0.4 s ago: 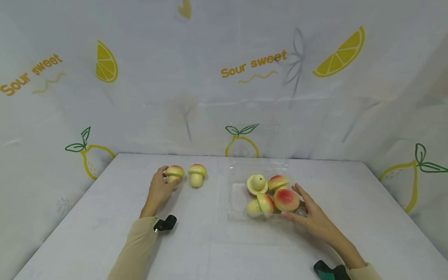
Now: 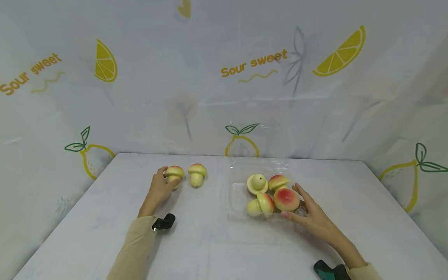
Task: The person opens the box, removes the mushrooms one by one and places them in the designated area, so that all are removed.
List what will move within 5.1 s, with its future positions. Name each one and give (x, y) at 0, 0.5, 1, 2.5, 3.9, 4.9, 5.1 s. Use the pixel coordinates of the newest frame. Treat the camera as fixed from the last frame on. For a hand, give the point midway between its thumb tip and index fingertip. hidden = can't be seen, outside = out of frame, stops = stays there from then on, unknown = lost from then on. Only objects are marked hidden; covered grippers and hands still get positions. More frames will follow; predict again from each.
left hand: (175, 175) (176, 174) (177, 173) (183, 162) (228, 180) (266, 196) (270, 197)

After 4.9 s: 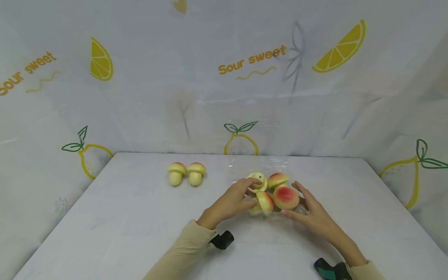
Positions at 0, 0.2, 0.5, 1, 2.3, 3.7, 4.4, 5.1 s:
yellow toy mushroom with red-tinted cap: (262, 203) (262, 203) (263, 202) (261, 200) (256, 194) (236, 178) (220, 175) (199, 171)
left hand: (265, 194) (269, 196) (269, 200) (269, 201) (262, 194) (244, 177) (227, 174) (204, 170)

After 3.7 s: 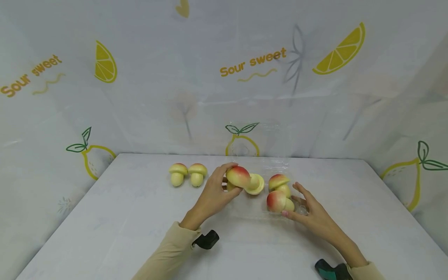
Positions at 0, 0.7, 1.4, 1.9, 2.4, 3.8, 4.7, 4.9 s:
yellow toy mushroom with red-tinted cap: (237, 178) (221, 176) (200, 172) (182, 168) (168, 166) (155, 169) (158, 173) (158, 173)
left hand: (245, 177) (228, 175) (206, 170) (187, 167) (173, 165) (158, 167) (162, 170) (162, 169)

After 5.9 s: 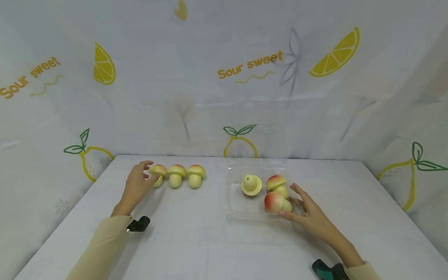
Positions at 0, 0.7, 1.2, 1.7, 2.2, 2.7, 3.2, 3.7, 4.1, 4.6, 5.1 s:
left hand: (159, 169) (176, 170) (189, 175) (202, 177) (215, 179) (233, 179) (244, 182) (253, 181) (258, 183) (260, 187) (258, 190)

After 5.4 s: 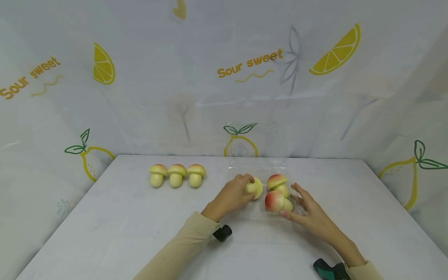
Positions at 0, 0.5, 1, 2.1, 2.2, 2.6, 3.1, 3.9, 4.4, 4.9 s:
yellow toy mushroom with red-tinted cap: (253, 188) (255, 195) (254, 193) (231, 185) (230, 186) (219, 191) (206, 191) (194, 193) (193, 196) (191, 196)
left hand: (260, 190) (261, 194) (259, 193) (239, 183) (237, 184) (226, 188) (213, 188) (199, 189) (198, 192) (196, 192)

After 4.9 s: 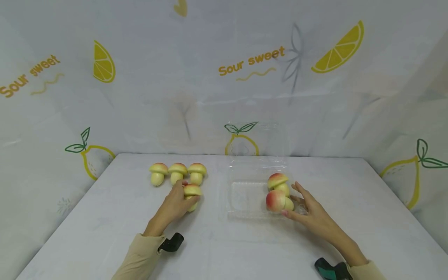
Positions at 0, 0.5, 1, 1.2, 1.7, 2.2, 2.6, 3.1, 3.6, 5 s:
left hand: (197, 191) (196, 189) (194, 187) (194, 186) (199, 183) (211, 187) (232, 191) (254, 194) (270, 197) (282, 200)

